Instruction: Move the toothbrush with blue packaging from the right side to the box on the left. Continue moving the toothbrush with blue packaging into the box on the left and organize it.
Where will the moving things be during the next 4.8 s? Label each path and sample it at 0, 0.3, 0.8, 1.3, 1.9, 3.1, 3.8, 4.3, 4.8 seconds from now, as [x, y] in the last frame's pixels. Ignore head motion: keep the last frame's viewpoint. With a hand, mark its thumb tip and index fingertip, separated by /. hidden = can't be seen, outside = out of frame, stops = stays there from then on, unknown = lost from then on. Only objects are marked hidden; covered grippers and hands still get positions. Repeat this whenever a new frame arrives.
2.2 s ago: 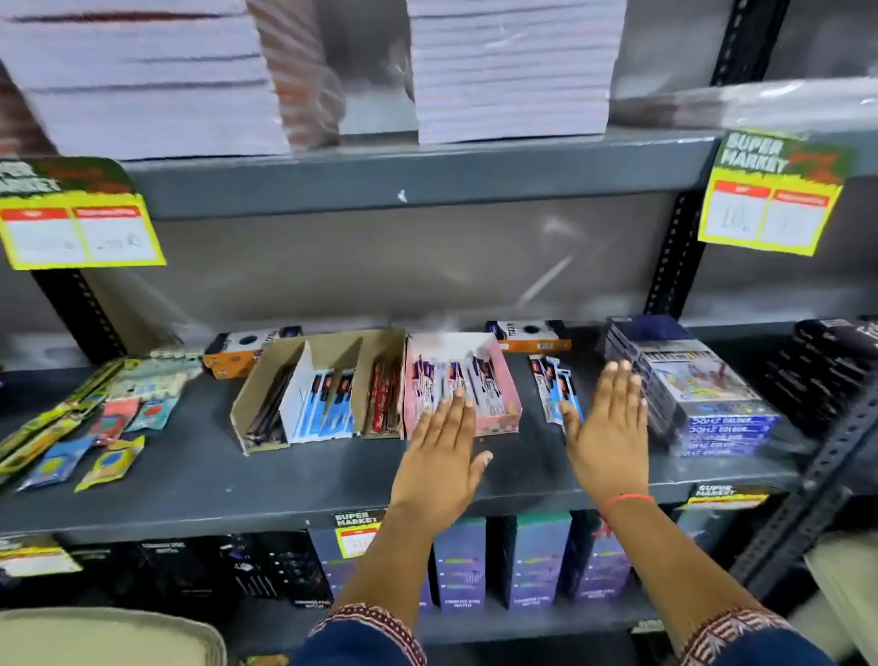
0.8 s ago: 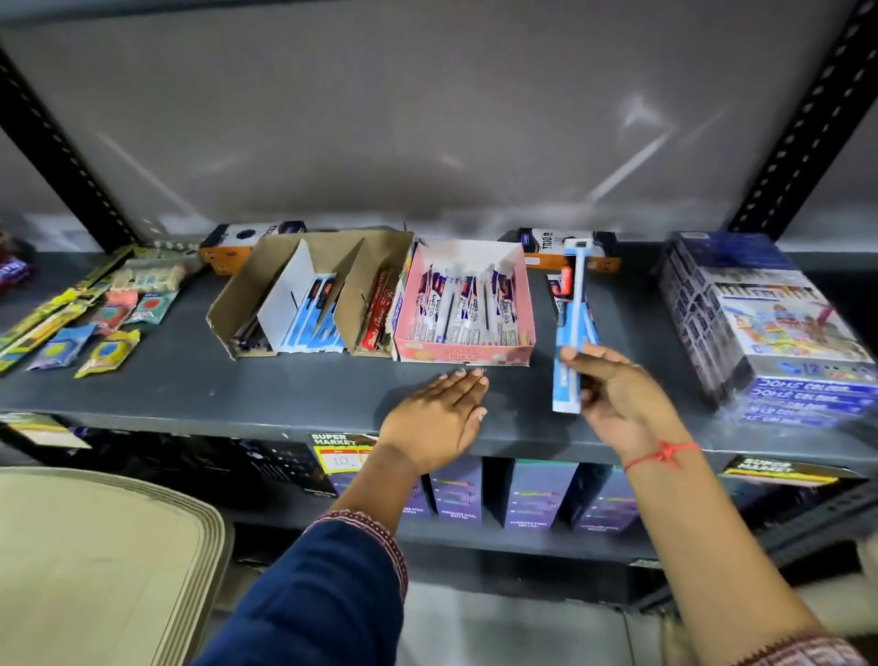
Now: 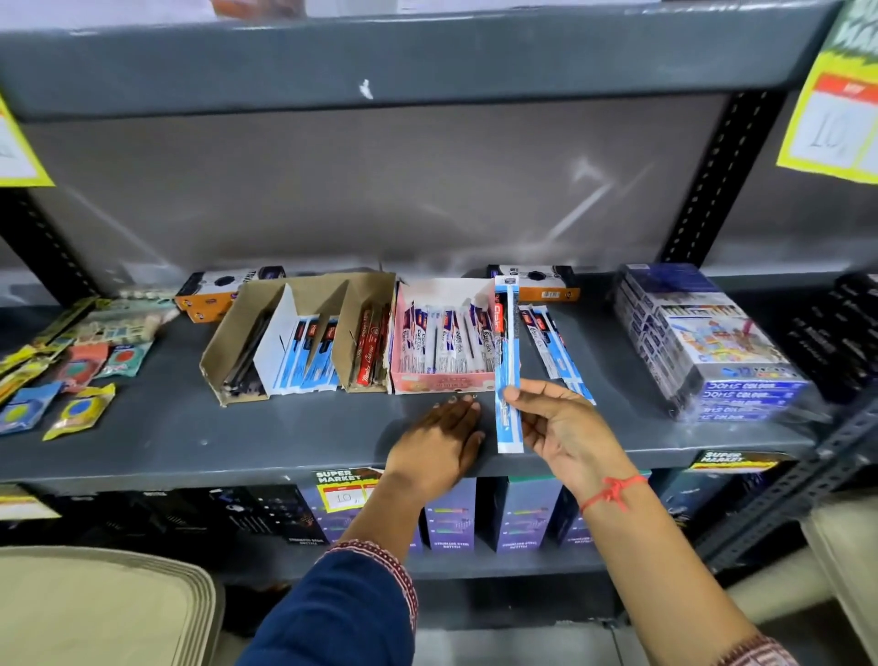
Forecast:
toothbrush in blue packaging: [508, 364] [491, 358] [332, 363] [285, 363] [303, 353] [322, 354] stops
toothbrush in blue packaging: [565, 360] [565, 360] [565, 360] [565, 360] [565, 360] [565, 360] [572, 354] [578, 337] [442, 343]
left hand: [479, 433]/[478, 399] [466, 431]/[455, 403] [322, 436]/[307, 406] [263, 428]/[231, 406] [253, 429]/[229, 400] [341, 422]/[288, 401] [429, 421]/[377, 394] stops
right hand: [500, 397]/[505, 386] [484, 393]/[489, 377] [337, 393]/[336, 380] [303, 381]/[282, 370] [316, 370]/[312, 361] [494, 369]/[489, 344] [579, 383]/[575, 366] [567, 374]/[572, 369] [440, 393]/[443, 387]

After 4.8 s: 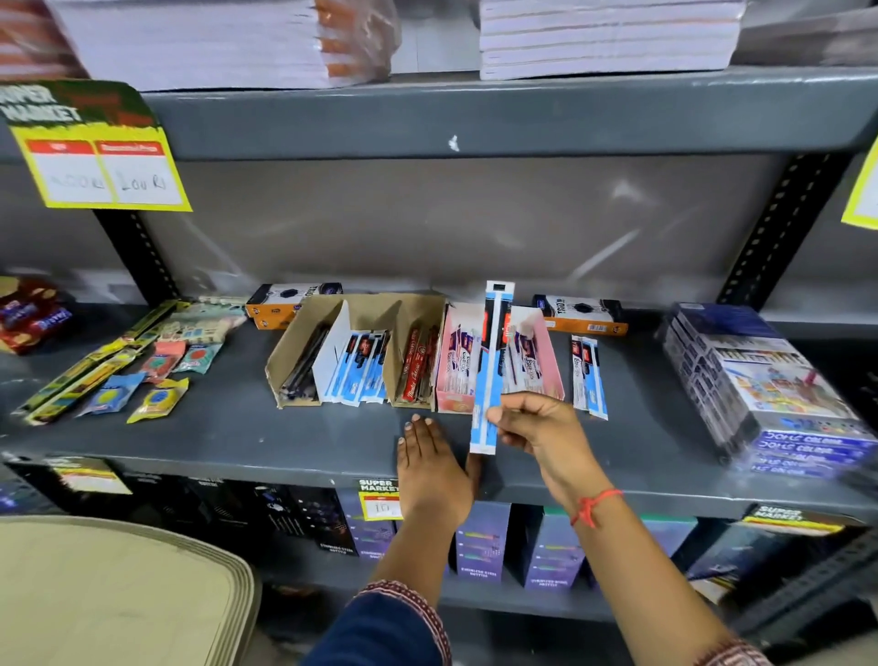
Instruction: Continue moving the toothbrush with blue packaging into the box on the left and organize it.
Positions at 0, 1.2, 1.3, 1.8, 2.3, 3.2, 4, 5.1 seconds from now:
toothbrush in blue packaging: [491, 367] [350, 375] [345, 377] [349, 367] stops
toothbrush in blue packaging: [594, 378] [594, 378] [594, 378] [594, 378] [594, 378] [594, 378] [591, 369] [534, 339]
left hand: [471, 444]/[422, 412] [298, 440]/[261, 418] [288, 436]/[250, 416] [285, 432]/[254, 410] [285, 432]/[254, 411] [411, 433]/[368, 408] [421, 431]/[381, 403] [419, 430]/[381, 402]
right hand: [485, 415]/[490, 410] [366, 398]/[349, 397] [361, 398]/[344, 395] [358, 381]/[357, 377] [354, 379]/[354, 376] [549, 420]/[547, 413] [580, 402]/[603, 396] [527, 386]/[532, 373]

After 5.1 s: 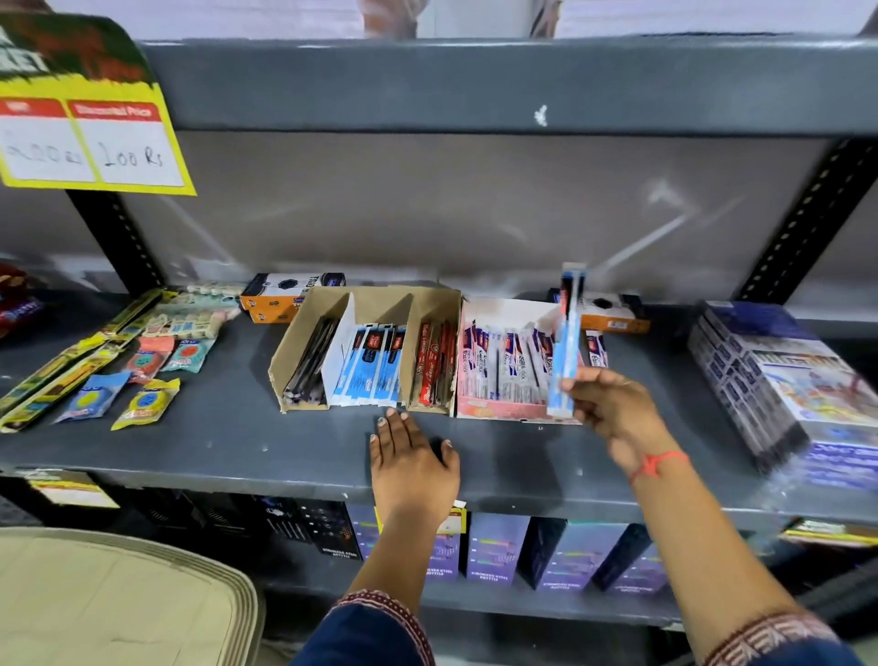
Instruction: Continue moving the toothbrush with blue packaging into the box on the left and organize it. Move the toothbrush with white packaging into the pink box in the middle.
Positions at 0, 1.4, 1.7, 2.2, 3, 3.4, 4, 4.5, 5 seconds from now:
toothbrush in blue packaging: [567, 341] [400, 388] [362, 395] [385, 366] [389, 356] [388, 358] stops
left hand: [439, 437]/[396, 405] [375, 439]/[327, 409] [313, 431]/[262, 408] [299, 422]/[243, 401] [298, 423]/[245, 401] [298, 423]/[245, 401] [301, 428]/[258, 409] [409, 435]/[369, 410] [432, 426]/[388, 401]
right hand: [560, 391]/[568, 379] [395, 430]/[399, 416] [368, 428]/[366, 408] [367, 401]/[368, 379] [372, 397]/[374, 364] [370, 404]/[375, 384] [391, 411]/[379, 397] [575, 391]/[577, 372] [614, 391]/[629, 381]

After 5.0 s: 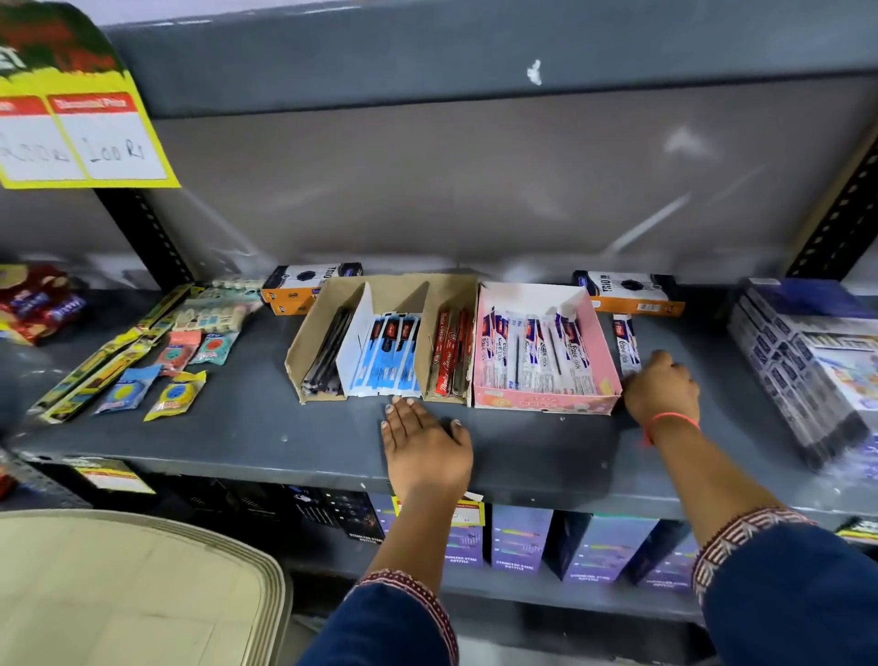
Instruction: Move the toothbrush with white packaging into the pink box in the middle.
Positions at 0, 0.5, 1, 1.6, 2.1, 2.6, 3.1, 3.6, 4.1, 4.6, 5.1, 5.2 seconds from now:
toothbrush in white packaging: [628, 350] [643, 343] [612, 303] [583, 311] [579, 350] [572, 348] [565, 341] stops
right hand: [642, 379]/[659, 368] [626, 370]/[632, 370] [593, 371]/[603, 363] [570, 375]/[578, 364] [616, 365]/[601, 362] [605, 362]/[593, 359] [569, 369]/[567, 366] [582, 363]/[569, 363] [567, 365]/[555, 374] [509, 370]/[520, 360] [530, 359]/[532, 334] [534, 359]/[531, 341]

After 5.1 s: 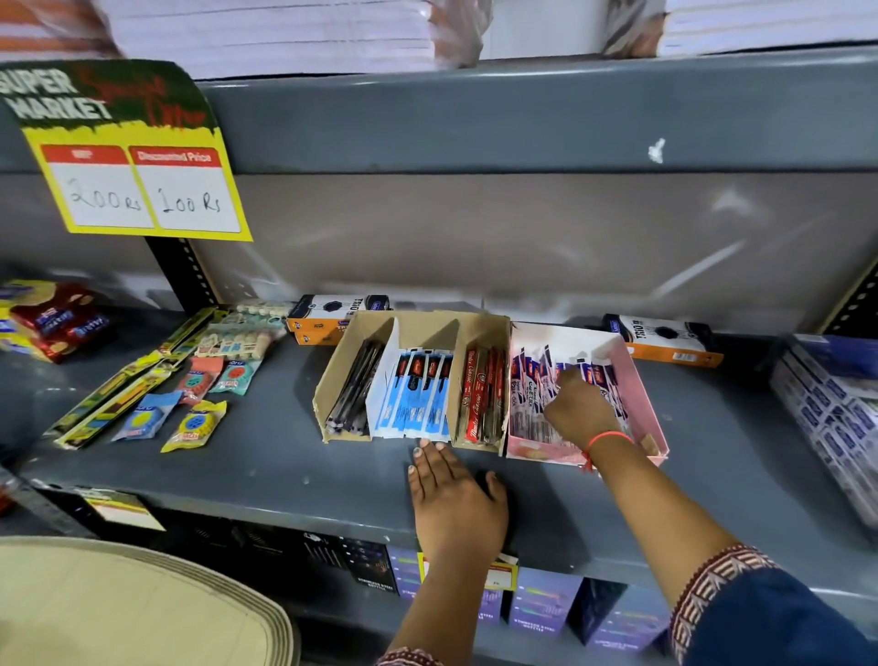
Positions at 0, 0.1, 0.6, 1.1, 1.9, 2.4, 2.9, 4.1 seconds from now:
left hand: [488, 470]/[432, 439] [486, 468]/[432, 436] [485, 468]/[432, 436] [484, 468]/[432, 436] [495, 496]/[452, 497] [486, 488]/[432, 439] [482, 482]/[431, 435] [440, 458]/[389, 422]
right hand: [567, 409]/[568, 381] [572, 409]/[566, 389] [573, 416]/[591, 405] [560, 413]/[586, 415] [527, 415]/[523, 397] [478, 470]/[479, 457] [470, 456]/[481, 460] [532, 510]/[522, 470]

